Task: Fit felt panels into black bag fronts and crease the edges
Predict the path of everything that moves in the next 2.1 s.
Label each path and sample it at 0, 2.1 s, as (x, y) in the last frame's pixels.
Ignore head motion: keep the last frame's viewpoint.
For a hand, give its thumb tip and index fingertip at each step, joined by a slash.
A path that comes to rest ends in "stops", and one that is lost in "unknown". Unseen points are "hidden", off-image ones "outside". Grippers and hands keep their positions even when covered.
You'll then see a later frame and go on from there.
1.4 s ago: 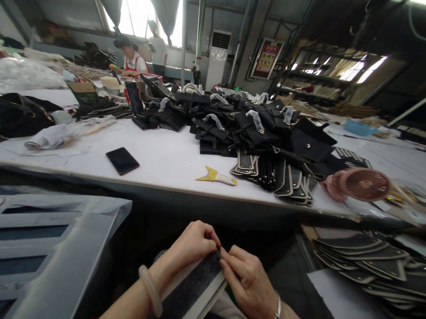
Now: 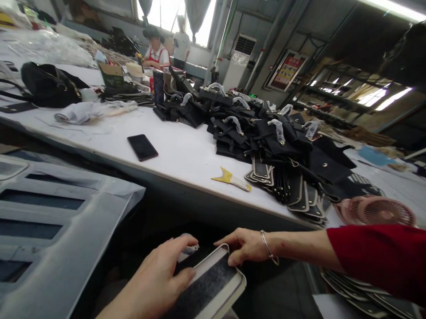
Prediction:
black bag with white-edged grey felt panel: (203, 285) (172, 301)
left hand: (185, 269)/(199, 244) (212, 270)/(219, 254)
right hand: (230, 270)/(213, 252) (162, 260)/(165, 260)

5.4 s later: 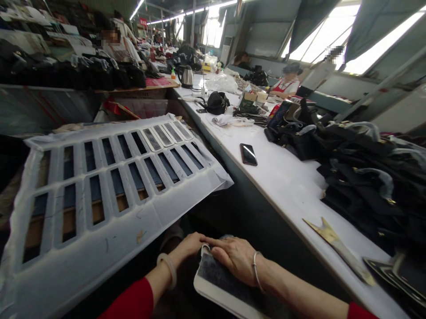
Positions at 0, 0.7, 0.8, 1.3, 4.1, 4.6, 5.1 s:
black bag with white-edged grey felt panel: (230, 288) (253, 291) (252, 289) (253, 291) (254, 279) (251, 280) (249, 285)
left hand: (217, 239)/(212, 246) (230, 256)/(226, 259) (232, 258)/(228, 260) (237, 260)/(231, 265) outside (288, 317)/outside outside
right hand: (212, 250)/(203, 240) (268, 276)/(250, 258) (269, 275)/(252, 260) (254, 272)/(240, 254) unknown

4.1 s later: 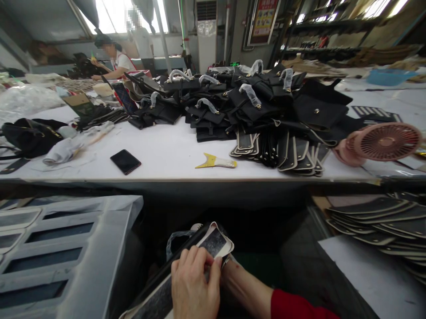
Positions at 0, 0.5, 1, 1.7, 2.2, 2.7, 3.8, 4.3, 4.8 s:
black bag with white-edged grey felt panel: (174, 279) (174, 283) (172, 292) (171, 292) (175, 281) (175, 287) (181, 285) (179, 281) (180, 287)
left hand: (215, 256)/(213, 271) (212, 257)/(213, 270) (212, 257)/(214, 270) (209, 261)/(214, 266) (192, 288)/(198, 297) outside unknown

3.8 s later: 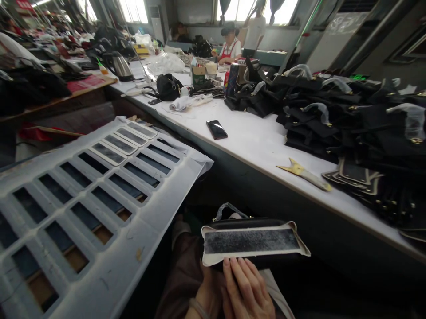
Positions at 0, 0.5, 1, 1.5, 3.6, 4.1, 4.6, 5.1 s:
black bag with white-edged grey felt panel: (252, 243) (251, 239) (252, 243) (252, 241) (277, 242) (287, 228) (284, 238) (280, 249)
yellow notched scraper tool: (303, 174) (303, 174) (303, 174) (303, 174) (303, 174) (303, 174) (313, 166) (348, 279)
right hand: (233, 286)/(224, 266) (227, 276)/(217, 262) (234, 284)/(220, 265) (232, 279)/(218, 261) unknown

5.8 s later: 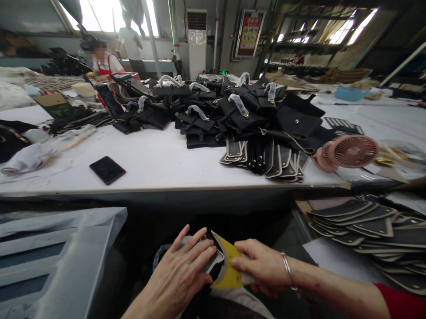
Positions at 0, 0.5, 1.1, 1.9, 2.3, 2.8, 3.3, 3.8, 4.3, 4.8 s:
black bag with white-edged grey felt panel: (196, 285) (195, 282) (195, 277) (190, 266) (190, 267) (191, 277) (179, 300) (188, 292) (186, 283) (183, 288)
yellow notched scraper tool: (233, 268) (231, 266) (228, 263) (221, 260) (220, 260) (212, 264) (207, 278) (234, 248) (218, 239) (212, 238)
left hand: (204, 274)/(219, 254) (203, 271)/(222, 255) (201, 267)/(221, 252) (200, 262)/(215, 248) (196, 260)/(213, 246) (200, 250)/(207, 223) (206, 236)/(213, 235) (203, 236)/(212, 236) (202, 235)/(212, 233) (199, 237)/(210, 233)
right hand: (235, 263)/(232, 266) (234, 263)/(232, 266) (233, 261)/(232, 265) (225, 262)/(226, 267) (223, 261)/(222, 266) (211, 256)/(214, 293) (203, 258)/(201, 303) (226, 242)/(219, 254) (214, 242)/(207, 237) (213, 240)/(206, 237)

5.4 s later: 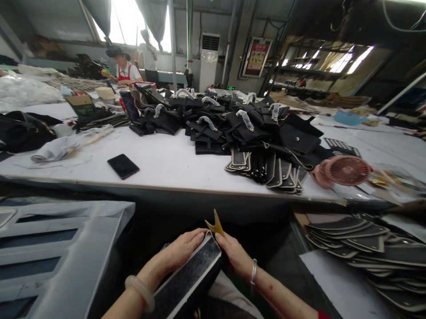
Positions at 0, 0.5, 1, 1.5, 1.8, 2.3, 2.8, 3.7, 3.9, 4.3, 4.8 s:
black bag with white-edged grey felt panel: (189, 279) (191, 276) (196, 270) (194, 273) (197, 270) (198, 266) (199, 264) (197, 275) (190, 288) (185, 292) (187, 281)
yellow notched scraper tool: (218, 230) (216, 228) (204, 224) (202, 227) (228, 218) (221, 227) (218, 228) (218, 238) (219, 248) (219, 255) (229, 224)
left hand: (206, 233)/(213, 233) (208, 232)/(215, 232) (209, 230)/(215, 230) (208, 233)/(215, 233) (207, 232)/(214, 237) (203, 233)/(192, 211) (205, 233)/(202, 220) (205, 237)/(208, 240) (205, 232)/(210, 244) (207, 231)/(215, 238) (208, 239)/(214, 234)
right hand: (216, 234)/(209, 239) (213, 226)/(209, 249) (196, 223)/(196, 224) (195, 227)/(196, 228) (222, 220)/(225, 232) (208, 214)/(223, 217) (201, 220)/(212, 217) (202, 225)/(215, 227) (203, 230)/(218, 235) (204, 234)/(219, 241) (225, 212)/(231, 235)

